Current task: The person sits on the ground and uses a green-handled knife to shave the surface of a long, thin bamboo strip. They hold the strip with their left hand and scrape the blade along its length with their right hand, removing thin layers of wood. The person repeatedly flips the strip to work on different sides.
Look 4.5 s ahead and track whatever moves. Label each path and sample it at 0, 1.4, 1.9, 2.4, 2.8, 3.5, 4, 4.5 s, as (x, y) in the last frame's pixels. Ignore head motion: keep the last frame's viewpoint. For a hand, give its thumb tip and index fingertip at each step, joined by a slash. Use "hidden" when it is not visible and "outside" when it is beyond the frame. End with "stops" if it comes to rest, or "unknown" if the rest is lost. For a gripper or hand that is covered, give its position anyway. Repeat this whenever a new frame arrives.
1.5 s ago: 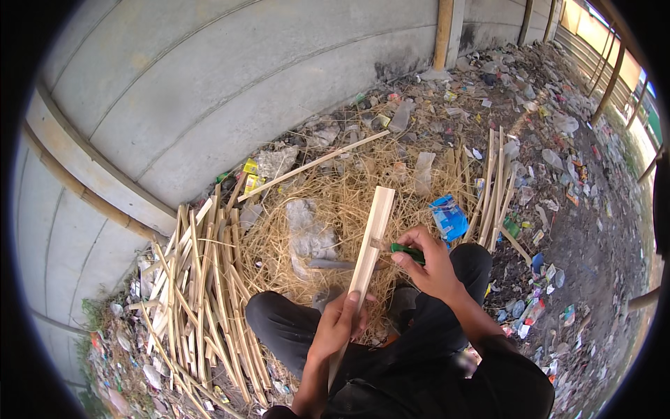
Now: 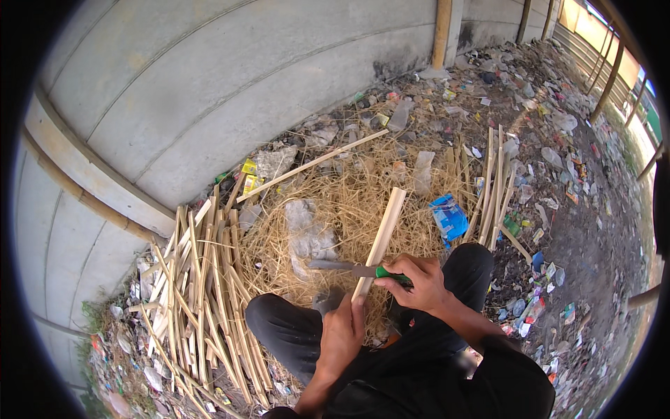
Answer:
long bamboo strip: (368, 270) (355, 294) (355, 308) (370, 303) (373, 305) (370, 276) (382, 259) (380, 257)
green-handled utility knife: (385, 273) hidden (427, 229) (437, 230) (444, 229) (411, 253) (391, 278) (392, 273)
left hand: (361, 299)/(361, 305) (347, 315)/(348, 326) (360, 294)/(366, 313) (370, 292)/(379, 299) (368, 312)/(386, 311) (361, 297)/(369, 310) (376, 294)/(372, 291) (373, 297)/(361, 302)
right hand: (377, 282)/(391, 271) (461, 181)/(466, 181) (410, 221)/(414, 243) (414, 225)/(420, 245) (425, 223)/(423, 241) (404, 262)/(409, 247) (382, 290)/(389, 270) (384, 281)/(392, 263)

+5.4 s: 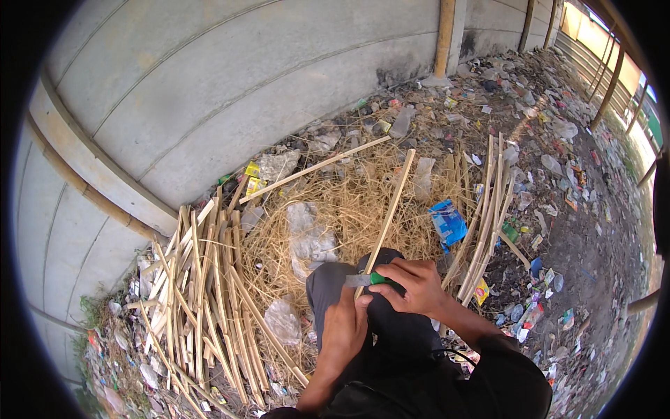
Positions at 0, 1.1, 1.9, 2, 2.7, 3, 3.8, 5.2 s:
long bamboo strip: (375, 255) (372, 259) (362, 261) (362, 263) (362, 263) (362, 281) (367, 264) (367, 258)
green-handled utility knife: (378, 279) (385, 271) (394, 254) (388, 260) (377, 274) (409, 227) (377, 275) (376, 276)
left hand: (370, 291)/(359, 295) (363, 292)/(356, 299) (351, 296)/(342, 300) (351, 294)/(343, 297) (366, 289)/(350, 285) (367, 299)/(350, 296) (365, 290)/(353, 292) (361, 290)/(355, 295)
right hand: (372, 290)/(378, 272) (379, 281)/(385, 266) (388, 259)/(395, 246) (383, 266)/(390, 253) (370, 283)/(377, 270) (402, 233)/(409, 223) (371, 285)/(377, 271) (370, 285)/(378, 272)

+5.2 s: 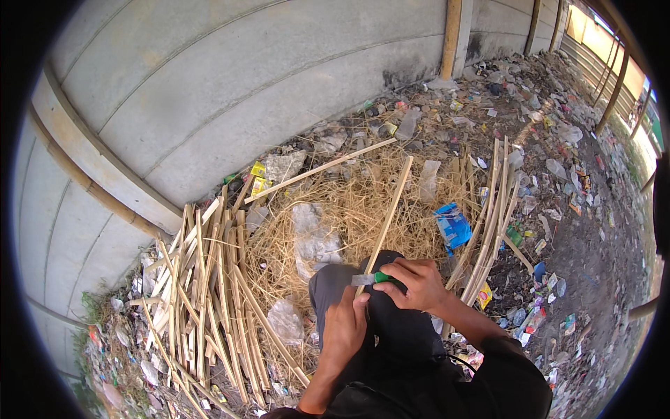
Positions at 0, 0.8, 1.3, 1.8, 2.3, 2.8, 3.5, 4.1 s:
long bamboo strip: (373, 260) (361, 267) (328, 263) (321, 265) (342, 267) (375, 252) (376, 274) (376, 259)
green-handled utility knife: (381, 278) (417, 243) (435, 240) (422, 246) (403, 239) (385, 267) (422, 212) (381, 275)
left hand: (365, 291)/(359, 296) (346, 287)/(366, 304) (312, 282)/(334, 302) (308, 280)/(330, 299) (329, 282)/(349, 297) (358, 286)/(365, 294) (357, 306)/(362, 319) (361, 292)/(364, 301)
right hand: (375, 286)/(383, 273) (413, 247)/(417, 232) (424, 239)/(429, 229) (422, 237)/(405, 236) (401, 243)/(397, 237) (379, 278)/(386, 261) (420, 216)/(428, 206) (376, 283)/(383, 270)

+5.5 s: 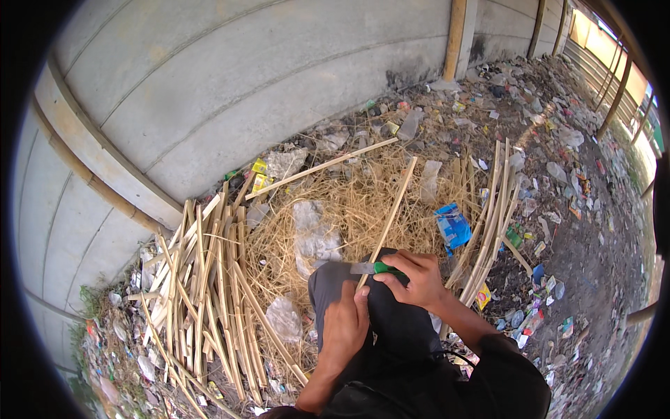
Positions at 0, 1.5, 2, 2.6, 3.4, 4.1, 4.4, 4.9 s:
long bamboo strip: (375, 255) (361, 190) (349, 208) (381, 200) (186, 134) (393, 108) (404, 142) (406, 167)
green-handled utility knife: (381, 268) (421, 162) (438, 141) (483, 136) (429, 148) (399, 139) (430, 135) (449, 130)
left hand: (364, 288)/(359, 294) (358, 194)/(348, 208) (438, 298)/(441, 269) (335, 272)/(320, 251) (174, 134)/(169, 130) (326, 113)/(292, 58) (315, 222)/(316, 218) (318, 294)/(340, 286)
right hand: (376, 276)/(384, 264) (405, 150)/(394, 156) (424, 131)/(419, 140) (471, 125)/(468, 140) (402, 156)/(403, 137) (381, 127)/(364, 130) (427, 115)/(411, 111) (433, 111)/(420, 109)

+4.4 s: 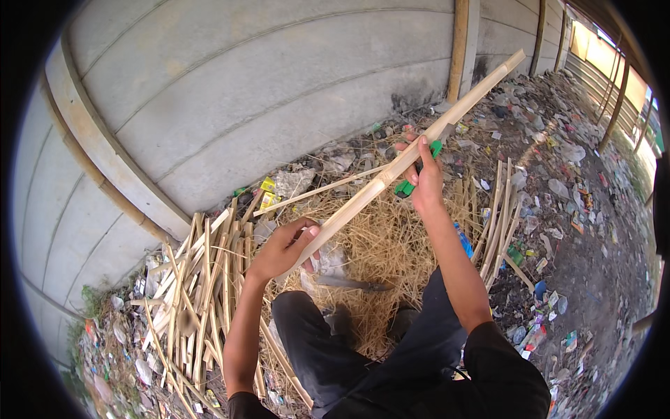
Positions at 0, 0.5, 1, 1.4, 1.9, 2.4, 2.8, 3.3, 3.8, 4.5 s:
long bamboo strip: (403, 162) (403, 185) (414, 183) (428, 168) (435, 170) (431, 173) (393, 159) (401, 157) (401, 156) (394, 164)
green-handled utility knife: (428, 156) (445, 150) (455, 146) (460, 149) (455, 159) (466, 143) (410, 232) (375, 290) (375, 287) (403, 209)
left hand: (319, 235)/(321, 233) (319, 300)/(341, 295) (335, 315)/(349, 309) (343, 293)/(352, 290) (337, 293)/(338, 274) (352, 309)/(346, 306) (375, 305)/(360, 301) (383, 301)/(364, 295) (366, 293)/(362, 297) (355, 309)/(354, 315)
right hand: (425, 137)/(411, 134) (429, 133)/(418, 132) (434, 132)/(425, 132) (444, 133)/(426, 133) (460, 134)/(426, 132) (458, 122)/(433, 125) (401, 243)/(406, 222) (369, 303)/(378, 279) (368, 298)/(379, 278) (401, 208)/(411, 201)

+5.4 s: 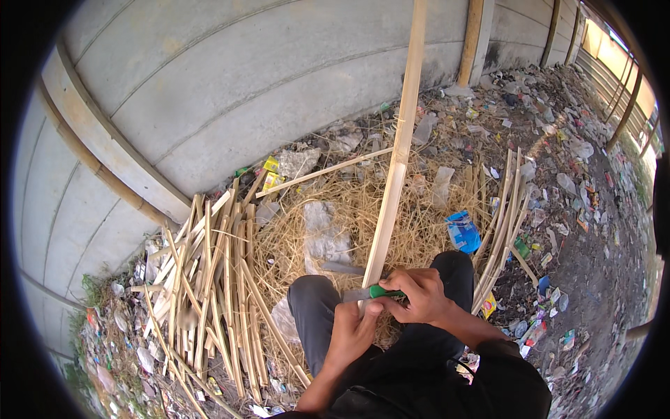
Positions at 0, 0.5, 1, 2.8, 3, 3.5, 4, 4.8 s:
long bamboo strip: (401, 152) (405, 152) (452, 167) (450, 175) (440, 163) (433, 158) (392, 149) (405, 148)
green-handled utility knife: (377, 292) (386, 271) (458, 193) hidden (457, 206) (454, 189) (382, 281) (401, 225)
left hand: (378, 300)/(378, 312) (367, 298)/(374, 314) (374, 326)/(376, 338) (370, 333)/(369, 340) (358, 323)/(362, 337) (360, 312)/(370, 322) (370, 301)/(370, 299) (363, 301)/(362, 307)
right hand: (375, 302)/(388, 285) (379, 279)/(397, 265) (448, 191)/(457, 193) (484, 153)/(477, 160) (458, 181)/(441, 179) (428, 184)/(422, 177) (377, 293)/(385, 271) (392, 237)/(402, 224)

